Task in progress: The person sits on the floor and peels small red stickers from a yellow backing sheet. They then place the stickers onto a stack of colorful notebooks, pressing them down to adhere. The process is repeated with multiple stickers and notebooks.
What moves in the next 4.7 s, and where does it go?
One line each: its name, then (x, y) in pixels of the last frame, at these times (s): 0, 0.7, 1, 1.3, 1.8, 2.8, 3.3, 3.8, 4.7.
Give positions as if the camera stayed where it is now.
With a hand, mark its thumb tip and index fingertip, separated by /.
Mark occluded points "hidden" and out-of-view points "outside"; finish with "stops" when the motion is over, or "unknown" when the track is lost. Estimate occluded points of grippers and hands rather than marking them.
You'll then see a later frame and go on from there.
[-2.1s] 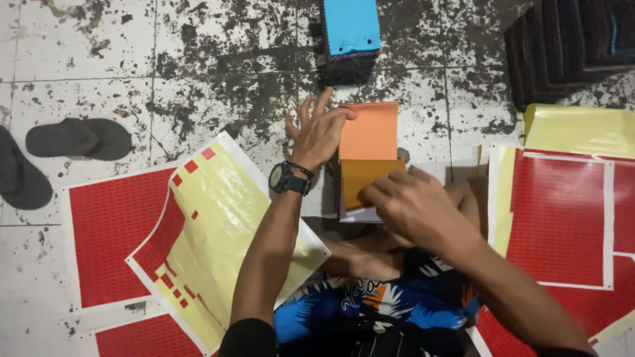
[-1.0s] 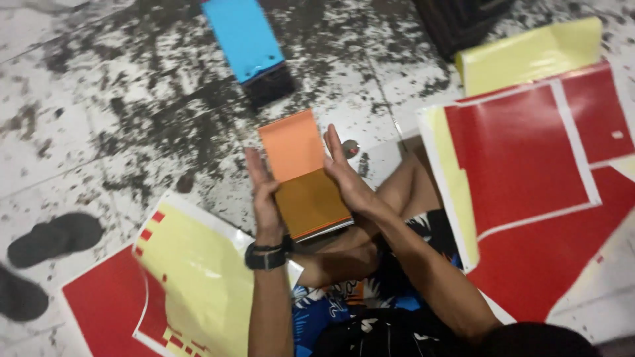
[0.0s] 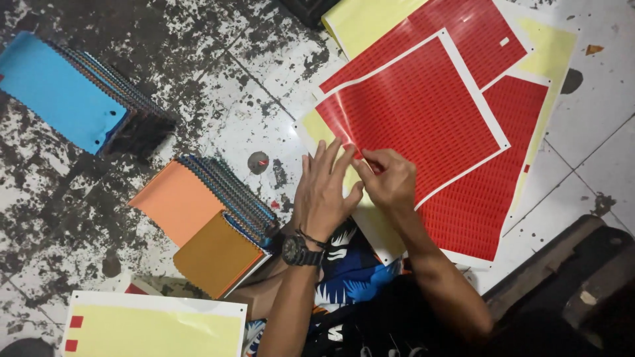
left hand: (361, 184)/(353, 148) (352, 162)/(351, 162) (357, 176)/(349, 144) (356, 181)/(347, 143) (352, 177)/(317, 144) (358, 175)/(312, 138) (352, 180)/(309, 132) (355, 175)/(303, 128) (350, 177)/(317, 133)
right hand: (354, 162)/(362, 151) (363, 159)/(372, 144) (353, 164)/(361, 155) (351, 169)/(357, 166) (351, 163)/(363, 153) (360, 165)/(358, 159) (359, 167)/(356, 170) (378, 162)/(357, 169) (348, 163)/(351, 162)

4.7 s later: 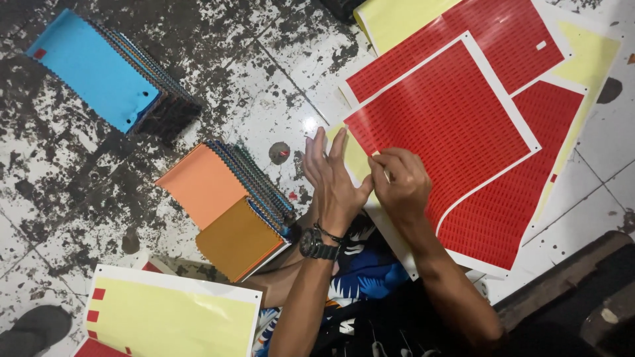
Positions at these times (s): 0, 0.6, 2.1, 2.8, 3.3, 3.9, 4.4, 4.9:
multicolored fabric swatch book: (223, 213) (223, 213) (223, 213) (223, 213) (239, 207) (245, 201) (244, 200) (234, 210)
small red sticker: hidden hidden hidden (191, 204) (169, 185) (176, 177) hidden hidden
left hand: (372, 175)/(344, 129) (343, 153)/(319, 126) (255, 172)/(276, 149) (163, 248)/(155, 215) (179, 203)/(179, 193) (183, 203)/(175, 187) (183, 205)/(172, 185) (161, 213)/(131, 191)
right hand: (371, 161)/(374, 160) (360, 191)/(370, 169) (317, 172)/(321, 147) (204, 205)/(204, 203) (179, 186)/(182, 181) (191, 175)/(196, 169) (196, 164)/(190, 161) (210, 200)/(204, 200)

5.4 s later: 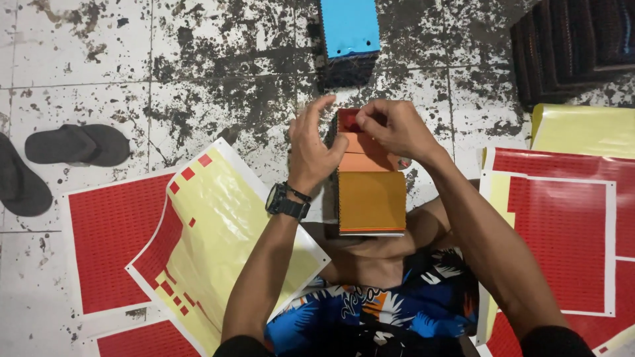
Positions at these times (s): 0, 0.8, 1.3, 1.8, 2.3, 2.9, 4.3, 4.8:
small red sticker: (354, 122) (345, 113) hidden hidden hidden hidden hidden hidden
small red sticker: hidden hidden hidden (339, 127) (346, 130) (348, 115) hidden hidden
left hand: (337, 139)/(334, 99) (339, 133)/(342, 122) (341, 134)/(343, 121) (329, 133)/(331, 97) (335, 136)/(344, 104) (341, 134)/(340, 126) (329, 129)/(328, 93) (340, 133)/(338, 130)
right hand: (361, 124)/(360, 123) (354, 121)/(356, 119) (356, 121)/(363, 116) (360, 143)/(359, 132) (356, 135)/(355, 133) (355, 122)/(356, 121) (355, 136)/(353, 133) (352, 120)/(349, 121)

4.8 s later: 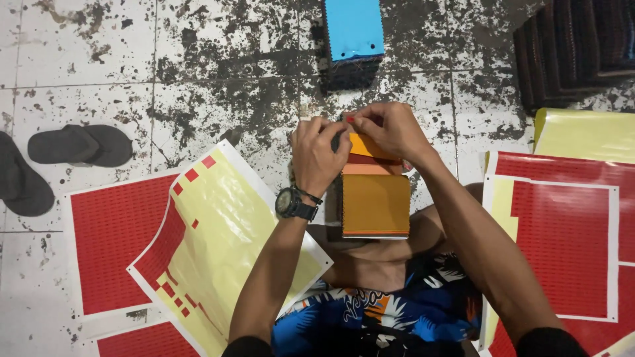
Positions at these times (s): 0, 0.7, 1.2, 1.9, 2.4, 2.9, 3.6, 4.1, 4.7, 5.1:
small red sticker: hidden hidden (326, 157) (352, 144) (352, 119) (365, 103) (352, 116) (353, 120) hidden hidden
left hand: (345, 134)/(343, 131) (342, 137)/(347, 123) (320, 114)/(322, 97) (331, 100)/(334, 93) (345, 134)/(347, 131) (351, 125)/(349, 122) (355, 150)/(352, 145) (342, 133)/(346, 126) (343, 131)/(350, 121) (342, 94)/(352, 84)
right hand: (357, 122)/(354, 122) (368, 120)/(370, 105) (367, 157)/(365, 150) (361, 149)/(358, 146) (360, 128)/(360, 129) (375, 111)/(372, 110) (361, 122)/(358, 122) (361, 124)/(359, 123) (367, 125)/(368, 118) (357, 155)/(354, 142)

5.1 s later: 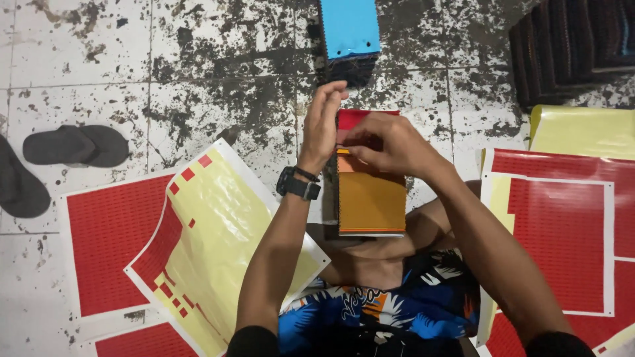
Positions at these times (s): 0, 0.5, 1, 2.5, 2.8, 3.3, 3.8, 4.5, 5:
multicolored fabric swatch book: (371, 174) (370, 173) (372, 173) (372, 171) (372, 170) (369, 169) (367, 168) (341, 169) (341, 169)
nearly full red sticker sheet: (551, 245) (551, 245) (551, 245) (551, 245) (551, 245) (551, 245) (551, 245) (551, 245) (566, 244)
left hand: (335, 91)/(345, 81) (314, 93)/(318, 87) (342, 131)/(341, 130) (337, 116)/(345, 132) (333, 109)/(343, 110) (332, 113)/(355, 119) (337, 123)/(352, 123) (451, 198)/(462, 203) (496, 247)/(520, 213)
right hand: (352, 151)/(348, 139) (357, 135)/(354, 134) (353, 124)/(354, 123) (362, 140)/(355, 116) (370, 150)/(361, 124) (376, 164)/(368, 157) (368, 230)/(368, 208) (529, 224)/(535, 209) (493, 228)/(507, 224)

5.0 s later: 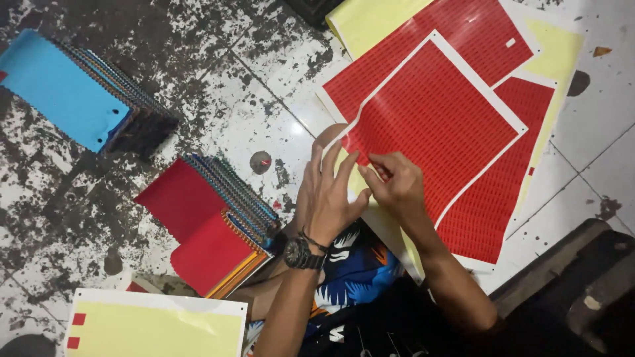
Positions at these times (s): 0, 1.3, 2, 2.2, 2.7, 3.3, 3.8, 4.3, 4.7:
left hand: (366, 191)/(358, 152) (358, 181)/(343, 137) (362, 174)/(330, 142) (353, 180)/(327, 143) (346, 171)/(295, 137) (348, 145)/(314, 105) (349, 145)/(315, 107) (351, 150)/(313, 116) (346, 138)/(320, 96)
right hand: (360, 171)/(369, 158) (358, 164)/(361, 157) (374, 165)/(367, 154) (361, 166)/(362, 162) (374, 169)/(365, 144) (352, 154)/(355, 150) (350, 154)/(355, 150) (360, 163)/(359, 142) (353, 152)/(360, 141)

